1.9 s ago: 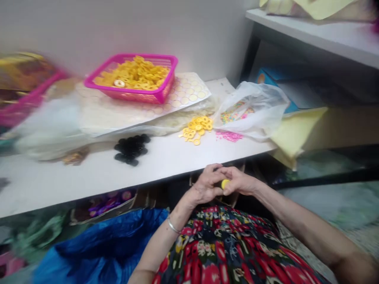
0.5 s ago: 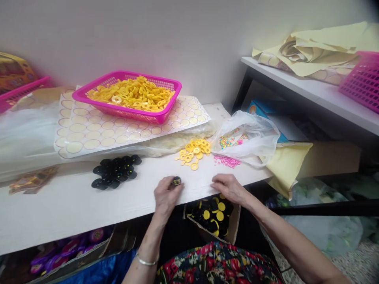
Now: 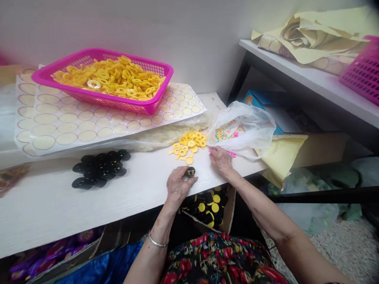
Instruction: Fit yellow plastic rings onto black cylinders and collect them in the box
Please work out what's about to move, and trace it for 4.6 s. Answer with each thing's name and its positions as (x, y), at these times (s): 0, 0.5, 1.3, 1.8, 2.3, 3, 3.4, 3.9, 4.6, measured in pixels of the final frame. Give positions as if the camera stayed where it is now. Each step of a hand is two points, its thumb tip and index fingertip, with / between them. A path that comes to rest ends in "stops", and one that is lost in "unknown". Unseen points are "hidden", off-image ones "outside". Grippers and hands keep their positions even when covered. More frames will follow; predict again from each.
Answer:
black plastic cylinder: (189, 172) (189, 173) (190, 173) (189, 174) (191, 179) (189, 176) (190, 177) (190, 178) (190, 181)
yellow plastic ring with lid: (189, 160) (189, 160) (189, 160) (186, 160) (192, 174) (190, 174) (191, 174) (190, 175) (190, 177)
left hand: (195, 177)/(190, 168) (193, 176)/(192, 172) (195, 175)/(193, 172) (194, 180)/(190, 174) (189, 174)/(186, 172) (185, 173)/(185, 174) (190, 170)/(190, 174) stops
right hand: (212, 155)/(211, 156) (193, 170)/(193, 175) (193, 168)/(191, 172) (189, 163)/(188, 163) (197, 170)/(191, 173) (188, 179)/(188, 174) (188, 178)/(187, 172) (190, 167)/(186, 171) (189, 169)/(191, 173)

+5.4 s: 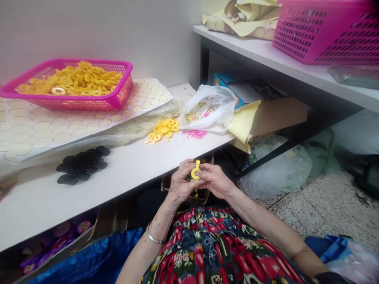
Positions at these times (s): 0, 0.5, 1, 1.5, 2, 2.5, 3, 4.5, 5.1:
yellow plastic ring with lid: (196, 173) (206, 183) (198, 191) (194, 185) (191, 180) (195, 175) hidden hidden hidden
black plastic cylinder: hidden hidden hidden hidden hidden hidden (104, 160) (168, 151) (167, 152)
left hand: (203, 182)/(201, 167) (212, 192)/(215, 181) (205, 198)/(206, 190) (200, 193)/(200, 184) (202, 191)/(200, 183) (101, 166)/(95, 172) (113, 161)/(108, 168) (174, 153)/(171, 151) (172, 154)/(171, 152)
right hand: (201, 169)/(196, 169) (207, 186)/(201, 180) (197, 191)/(194, 188) (194, 194)/(186, 182) (189, 185)/(186, 181) (189, 171)/(192, 170) (201, 140)/(199, 142) (186, 146)/(186, 150) (169, 148)/(169, 152)

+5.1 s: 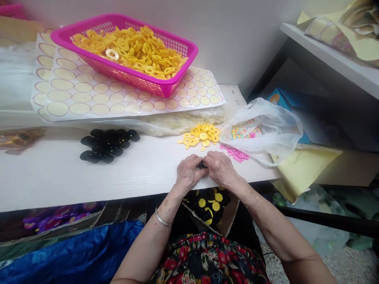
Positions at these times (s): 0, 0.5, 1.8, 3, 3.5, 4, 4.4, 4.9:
black plastic cylinder: (201, 164) (204, 164) (208, 166) (205, 167) (207, 166) (208, 166) (208, 163) (212, 178)
yellow plastic ring with lid: hidden hidden (210, 177) (206, 164) (207, 162) (209, 163) (209, 160) (214, 175)
left hand: (207, 169)/(205, 166) (209, 170)/(204, 165) (211, 172)/(205, 170) (207, 159)/(204, 160) (208, 159)/(205, 164) (210, 159)/(209, 164) (210, 156)/(207, 163) (216, 188)/(214, 168)
right hand: (207, 163)/(205, 165) (221, 153)/(218, 154) (208, 182)/(205, 176) (209, 157)/(204, 162) (207, 159)/(206, 162) (204, 168)/(209, 164) (204, 167)/(210, 163) (209, 183)/(218, 171)

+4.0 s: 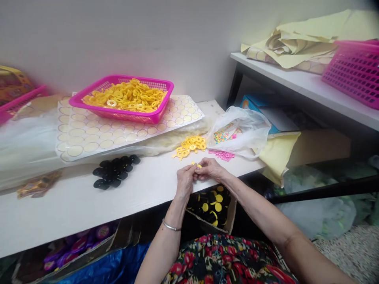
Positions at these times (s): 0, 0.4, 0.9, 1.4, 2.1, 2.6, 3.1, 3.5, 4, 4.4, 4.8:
black plastic cylinder: (198, 170) (198, 168) (201, 178) (220, 204) hidden hidden hidden hidden hidden hidden hidden
yellow plastic ring with lid: (198, 166) (199, 165) (202, 175) (220, 201) (230, 212) (220, 208) hidden hidden hidden hidden hidden
black plastic cylinder: hidden hidden hidden hidden hidden hidden (110, 182) (135, 180) (196, 167) stops
yellow plastic ring with lid: hidden hidden hidden hidden hidden hidden hidden hidden (203, 148) (210, 170) (211, 169)
left hand: (198, 163)/(199, 168) (198, 161)/(198, 168) (207, 186)/(203, 170) (224, 211)/(228, 196) (227, 220)/(239, 218) (189, 201)/(188, 187) (120, 180)/(115, 185) (142, 180)/(135, 177) (198, 170)/(197, 165) stops
right hand: (194, 171)/(199, 168) (195, 171)/(200, 167) (198, 181)/(205, 171) (228, 191)/(216, 196) (231, 221)/(224, 204) (216, 211)/(215, 205) (219, 196)/(223, 194) (206, 153)/(205, 152) (203, 152)/(203, 148) (213, 167)/(213, 166) (217, 156)/(214, 155)

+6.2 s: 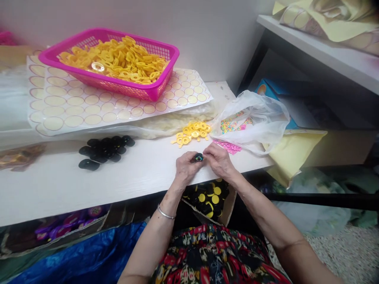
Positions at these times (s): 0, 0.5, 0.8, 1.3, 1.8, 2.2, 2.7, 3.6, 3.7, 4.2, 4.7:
black plastic cylinder: (198, 158) (196, 159) (198, 157) (198, 158) (191, 159) (198, 159) (198, 161) (210, 179) (219, 188) (243, 211) (248, 221)
yellow plastic ring with lid: hidden hidden (209, 161) (216, 155) (197, 156) (200, 155) (199, 158) (212, 179) (222, 187) (248, 210) (256, 226)
left hand: (203, 161)/(201, 157) (199, 162)/(202, 159) (202, 162)/(201, 158) (197, 163)/(196, 151) (189, 153)/(189, 153) (199, 153)/(195, 154) (200, 151)/(200, 154) (217, 185)/(213, 175) (226, 194)/(224, 181) (253, 221)/(245, 200) (261, 237)/(250, 207)
right hand: (206, 154)/(203, 158) (201, 156)/(198, 160) (208, 155)/(205, 155) (211, 156)/(213, 153) (196, 160)/(198, 158) (194, 160)/(196, 157) (198, 154)/(195, 151) (213, 175)/(215, 173) (224, 185)/(222, 178) (254, 212)/(247, 198) (262, 236)/(252, 212)

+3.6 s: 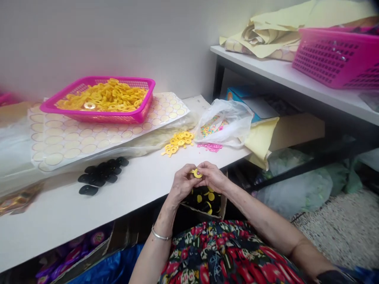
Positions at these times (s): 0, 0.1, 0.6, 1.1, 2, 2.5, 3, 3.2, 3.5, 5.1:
black plastic cylinder: (196, 175) (203, 179) (224, 191) (229, 199) (225, 198) (232, 204) hidden hidden hidden hidden
yellow plastic ring with lid: (197, 174) (205, 178) (226, 189) (233, 199) (226, 196) (233, 202) (236, 207) (236, 207) (224, 207) hidden
left hand: (202, 178)/(199, 172) (210, 183)/(207, 173) (232, 196)/(225, 184) (241, 208)/(231, 189) (237, 209)/(229, 190) (238, 215)/(238, 196) (243, 223)/(241, 206) (243, 223)/(242, 206) (233, 219)/(229, 203) unknown
right hand: (197, 170)/(200, 169) (206, 175)/(206, 171) (230, 189)/(226, 181) (239, 205)/(232, 191) (231, 193)/(228, 191) (237, 186)/(226, 195) (239, 211)/(222, 198) (234, 213)/(222, 198) (225, 212)/(216, 203) (212, 151)/(211, 152)

